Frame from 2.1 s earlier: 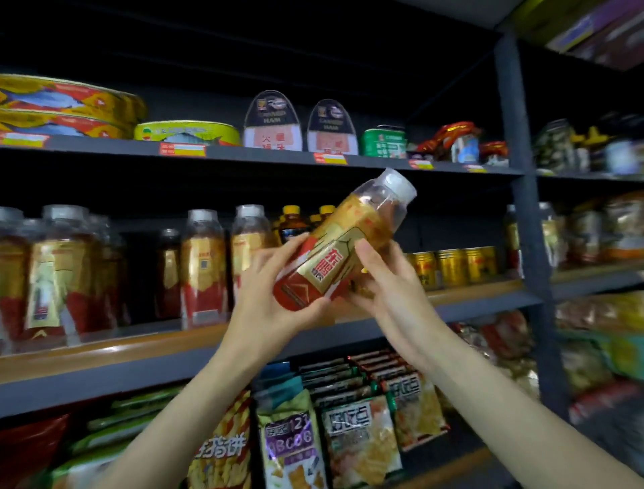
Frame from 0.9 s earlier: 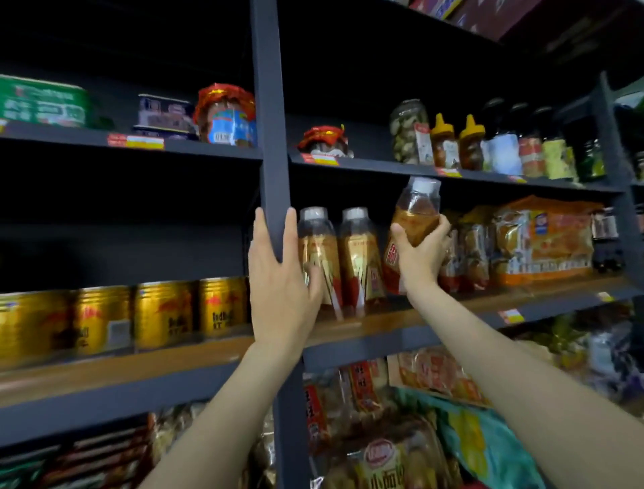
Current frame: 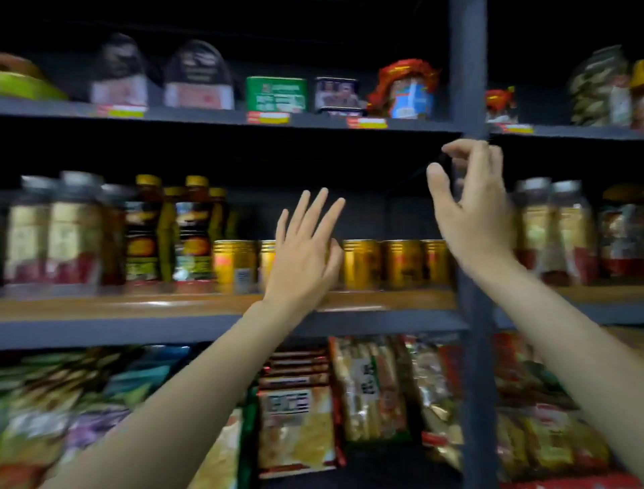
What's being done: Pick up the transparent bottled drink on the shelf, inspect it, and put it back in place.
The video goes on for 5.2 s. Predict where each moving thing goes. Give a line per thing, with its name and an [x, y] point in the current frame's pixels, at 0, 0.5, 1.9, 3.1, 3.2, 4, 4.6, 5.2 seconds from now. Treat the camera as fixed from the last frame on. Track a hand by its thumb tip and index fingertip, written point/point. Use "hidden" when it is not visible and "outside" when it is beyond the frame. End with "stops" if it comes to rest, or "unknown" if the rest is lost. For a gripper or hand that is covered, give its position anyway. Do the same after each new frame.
clear drink bottle with gold and red label: outside outside [45, 243] outside outside outside outside outside
left hand: [335, 236]/[339, 196] outside outside outside outside outside outside outside
right hand: [434, 163]/[443, 154] outside [11, 229]/[31, 190] outside outside outside outside outside

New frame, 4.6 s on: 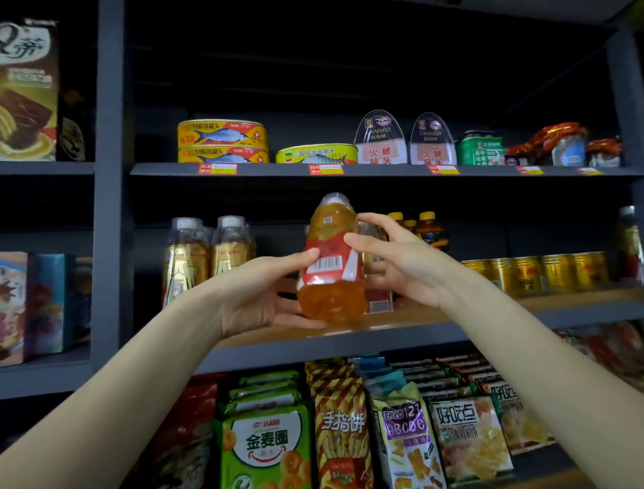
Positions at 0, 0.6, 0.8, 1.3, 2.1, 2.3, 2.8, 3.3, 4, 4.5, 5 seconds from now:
clear drink bottle with gold and red label: [332, 260] [341, 245] [341, 244] [375, 243] [281, 269] [281, 269] [287, 272] [284, 277] hidden hidden hidden
clear drink bottle with gold and red label: [630, 245] [630, 245] [630, 245] [630, 245] [630, 245] [630, 245] [630, 245] [630, 245] [630, 245] [630, 245] outside
left hand: [325, 258]/[333, 265] [320, 297]/[315, 234] [332, 303]/[311, 237] [275, 296]/[280, 257] [241, 299]/[241, 265] [242, 299]/[240, 265] [240, 300]/[240, 265] [241, 302]/[243, 270] [563, 296]/[563, 272] [630, 299]/[599, 277] outside/[613, 257]
right hand: [343, 244]/[349, 215] [341, 253]/[355, 229] [360, 257]/[366, 223] [374, 257]/[384, 219] [259, 269]/[289, 200] [269, 275]/[282, 204] [283, 282]/[269, 226] [282, 268]/[265, 236] outside [643, 238]/outside outside

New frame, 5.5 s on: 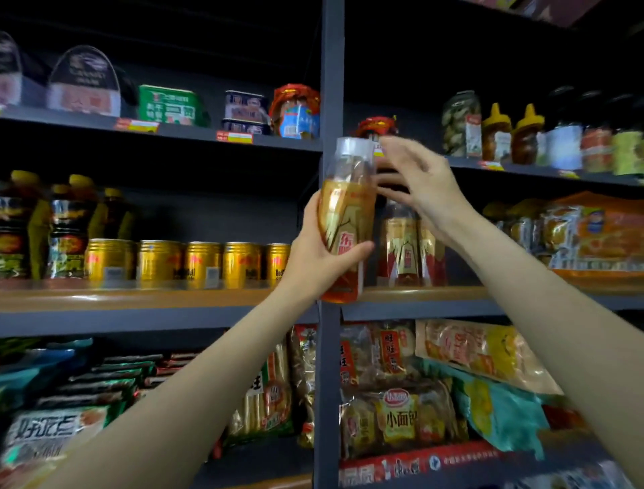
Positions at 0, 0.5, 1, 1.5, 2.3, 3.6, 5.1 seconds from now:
clear drink bottle with gold and red label: [346, 222] [278, 242] [183, 218] outside outside hidden hidden
clear drink bottle with gold and red label: [399, 242] [391, 241] [287, 121] outside outside outside hidden
left hand: [372, 245]/[329, 186] [305, 255]/[257, 208] [216, 213]/[154, 197] outside outside outside [323, 290]/[334, 251]
right hand: [379, 148]/[374, 142] [376, 234]/[399, 189] [291, 162]/[297, 76] outside outside outside [416, 287]/[441, 262]

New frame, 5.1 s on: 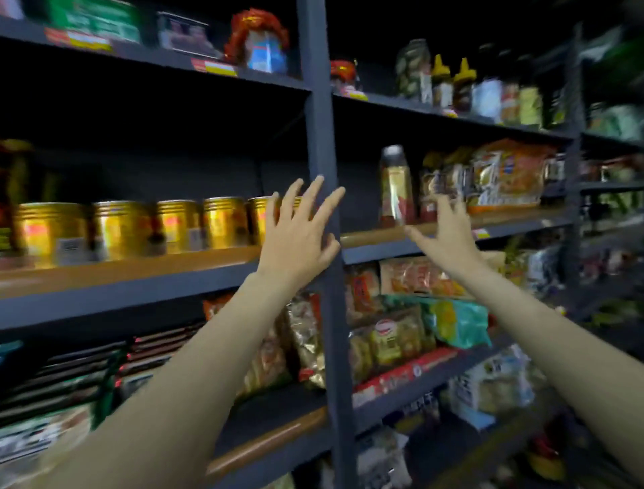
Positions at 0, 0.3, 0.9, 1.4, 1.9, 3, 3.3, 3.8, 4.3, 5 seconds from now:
clear drink bottle with gold and red label: [396, 187] [398, 185] [402, 150] [141, 78] outside outside outside outside stops
left hand: [329, 236]/[331, 197] [345, 226]/[338, 199] [349, 221]/[338, 180] [28, 205]/[8, 149] outside unknown
right hand: [406, 225]/[423, 200] [384, 197]/[410, 166] [383, 176]/[420, 117] [110, 113]/[186, 7] outside outside outside unknown

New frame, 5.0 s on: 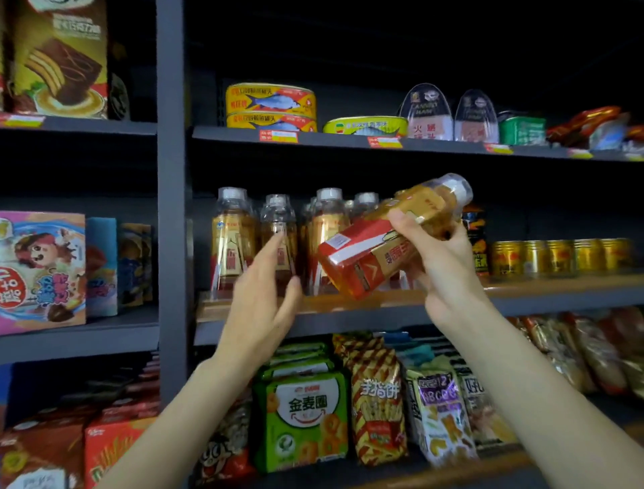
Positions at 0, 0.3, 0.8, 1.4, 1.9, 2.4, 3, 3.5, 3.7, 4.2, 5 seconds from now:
clear drink bottle with gold and red label: [392, 237] [401, 246] [393, 243] [423, 250] [414, 262] [426, 241] [434, 266] [446, 269] [491, 281] outside outside
left hand: [303, 272]/[288, 231] [371, 290]/[351, 248] [360, 288]/[339, 247] [386, 291]/[355, 211] [396, 302]/[397, 221] [386, 296]/[368, 225] [389, 335]/[371, 285] [420, 309]/[390, 256] [431, 294]/[424, 266] outside/[642, 251] [608, 253]/[594, 228]
right hand: [396, 216]/[424, 206] [410, 219]/[428, 210] [434, 228]/[431, 205] [439, 236]/[428, 238] [440, 238]/[414, 251] [450, 244]/[428, 228] [434, 283]/[435, 237] [491, 258]/[460, 269] [551, 266]/[519, 278] outside outside

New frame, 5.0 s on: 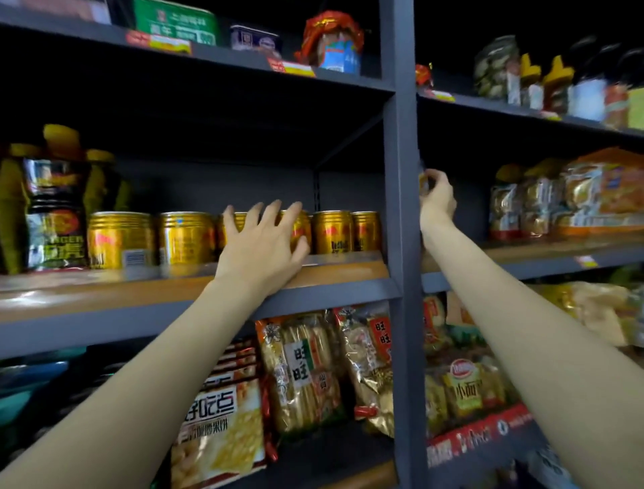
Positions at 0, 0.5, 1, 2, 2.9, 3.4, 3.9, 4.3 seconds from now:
clear drink bottle with gold and red label: [424, 207] hidden hidden hidden hidden hidden [357, 197] [357, 197]
left hand: [303, 232]/[297, 194] [252, 231]/[259, 209] outside unknown
right hand: [434, 178]/[424, 173] [381, 135]/[414, 121] outside unknown

